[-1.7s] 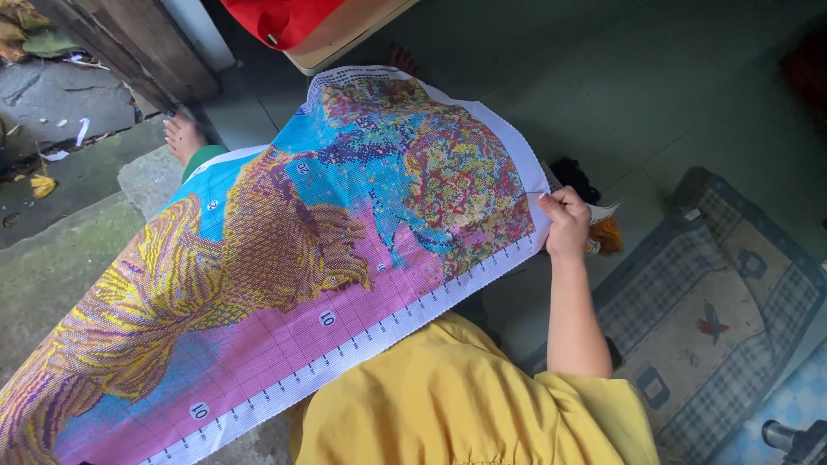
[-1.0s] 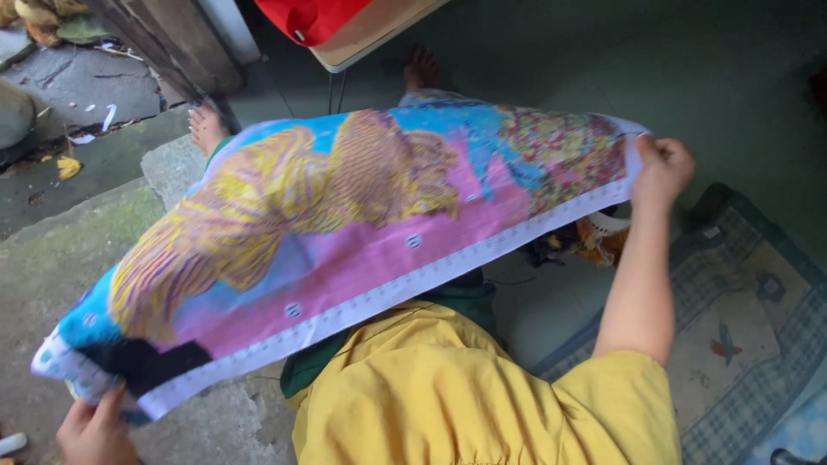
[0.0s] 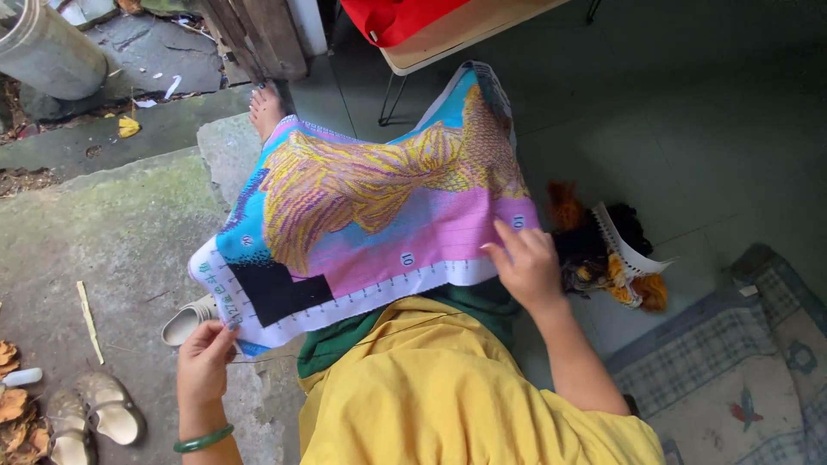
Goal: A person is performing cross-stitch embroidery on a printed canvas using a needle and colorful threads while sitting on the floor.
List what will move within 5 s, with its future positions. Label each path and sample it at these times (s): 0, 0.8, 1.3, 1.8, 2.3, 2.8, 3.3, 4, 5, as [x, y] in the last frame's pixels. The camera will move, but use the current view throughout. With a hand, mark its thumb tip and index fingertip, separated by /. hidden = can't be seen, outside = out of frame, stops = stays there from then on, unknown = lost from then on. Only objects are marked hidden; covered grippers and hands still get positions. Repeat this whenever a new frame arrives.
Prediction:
needle with black thread: hidden hidden [400, 328] [386, 297] [390, 296] [399, 299] [394, 283] [376, 275] [377, 279]
left hand: [227, 329]/[228, 331] [409, 345]/[423, 331] [364, 313]/[372, 311] [312, 256]/[342, 264] [351, 275]/[374, 283] [399, 307]/[402, 293] [379, 292]/[384, 287] [364, 282]/[367, 279] [375, 288]/[379, 282]
right hand: [487, 246]/[498, 221] [411, 362]/[394, 336] [420, 332]/[420, 342] [414, 311]/[411, 324] [399, 299]/[396, 294] [403, 300]/[403, 299] [404, 281]/[407, 261] [391, 269]/[382, 264] [378, 271]/[376, 280]

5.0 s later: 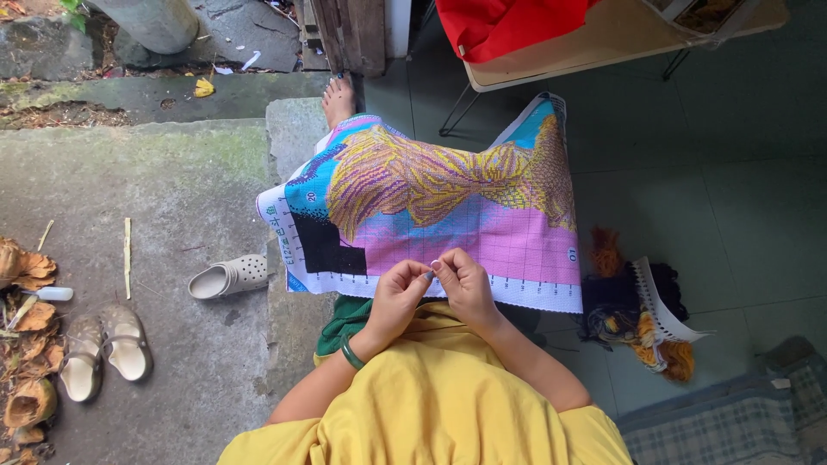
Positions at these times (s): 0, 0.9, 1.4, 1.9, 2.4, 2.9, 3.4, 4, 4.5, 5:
left hand: [428, 277]/[433, 272] [425, 281]/[431, 274] [429, 286]/[433, 277] [428, 285]/[433, 276] [427, 284]/[433, 278] [422, 279]/[428, 275] [424, 278]/[431, 279] stops
right hand: [435, 261]/[431, 269] [436, 280]/[431, 274] [437, 282]/[433, 276] [435, 282]/[432, 278] [439, 286]/[434, 280] [437, 282]/[433, 292] [439, 273]/[428, 269] [439, 279]/[433, 280] [440, 282]/[433, 285] [444, 283]/[438, 284]

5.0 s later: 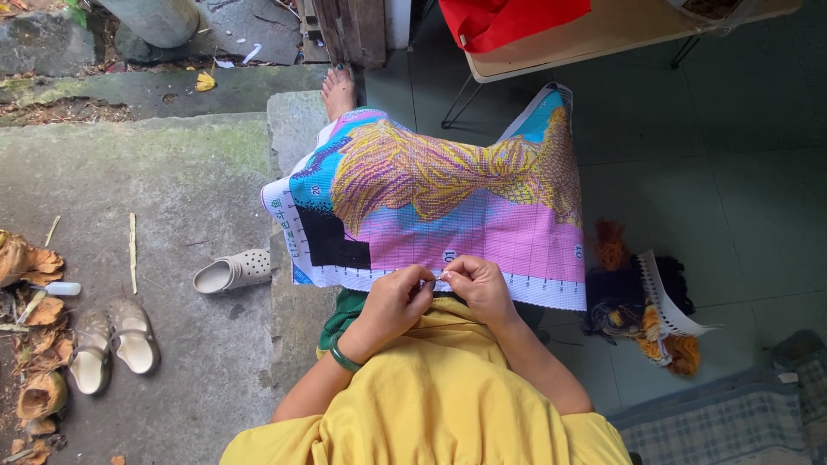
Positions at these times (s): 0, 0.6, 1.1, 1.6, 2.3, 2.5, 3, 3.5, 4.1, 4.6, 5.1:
needle with black thread: [438, 276] [671, 278] hidden hidden [417, 227] [420, 234] [422, 244] stops
left hand: [429, 285]/[432, 279] [348, 290]/[355, 282] [16, 284]/[28, 278] [227, 219]/[227, 211] [406, 228]/[412, 232] [413, 238]/[419, 241] [416, 249]/[421, 252] [414, 246]/[419, 245] [423, 251]/[422, 243] stops
right hand: [445, 278]/[439, 279] [686, 285]/[686, 281] unknown

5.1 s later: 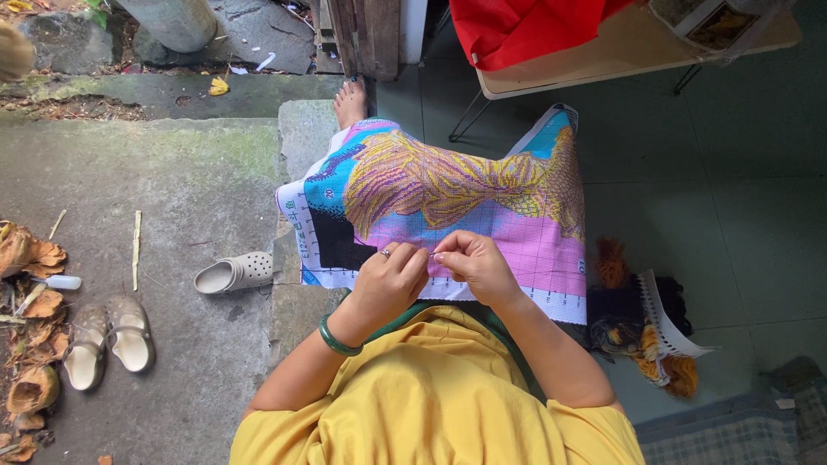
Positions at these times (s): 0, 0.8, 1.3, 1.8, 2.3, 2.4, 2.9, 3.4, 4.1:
needle with black thread: [433, 254] [453, 252] [117, 297] [232, 213] [424, 237] [430, 239] [436, 246] [437, 254] [435, 263]
left hand: [430, 260]/[428, 254] [376, 263]/[382, 259] [112, 307]/[115, 299] [224, 217]/[225, 215] [400, 220]/[409, 222] [412, 226]/[421, 229] [426, 244]/[436, 253] [429, 252]/[438, 253] [425, 257]/[437, 262]
right hand: [440, 258]/[434, 252] [553, 243]/[554, 240] unknown

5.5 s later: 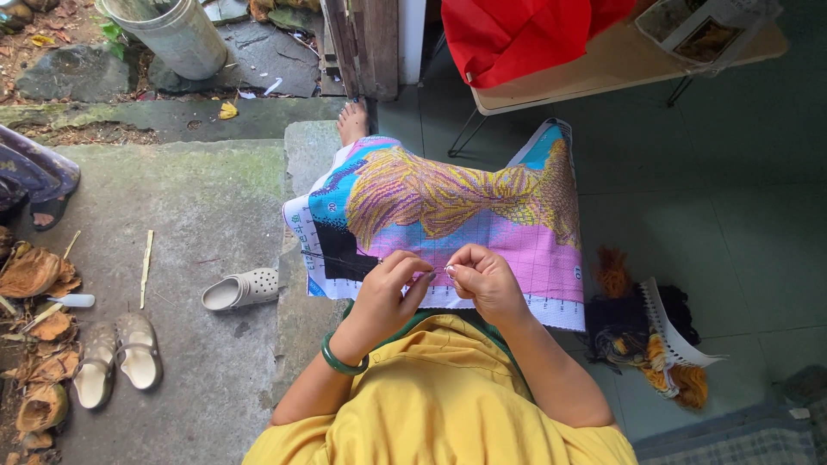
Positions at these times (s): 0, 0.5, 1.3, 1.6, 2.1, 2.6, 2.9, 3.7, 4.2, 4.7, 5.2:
left hand: [428, 277]/[433, 269] [426, 280]/[430, 258] [433, 274]/[442, 269] [435, 275]/[439, 277] [427, 273]/[433, 272] [433, 280]/[436, 279] [426, 277]/[431, 283] stops
right hand: [451, 271]/[449, 267] [453, 270]/[448, 264] [446, 276]/[441, 272] [446, 279]/[441, 276] [445, 281]/[440, 277] [445, 281]/[440, 279] [446, 279]/[440, 276] [437, 285]/[431, 276] stops

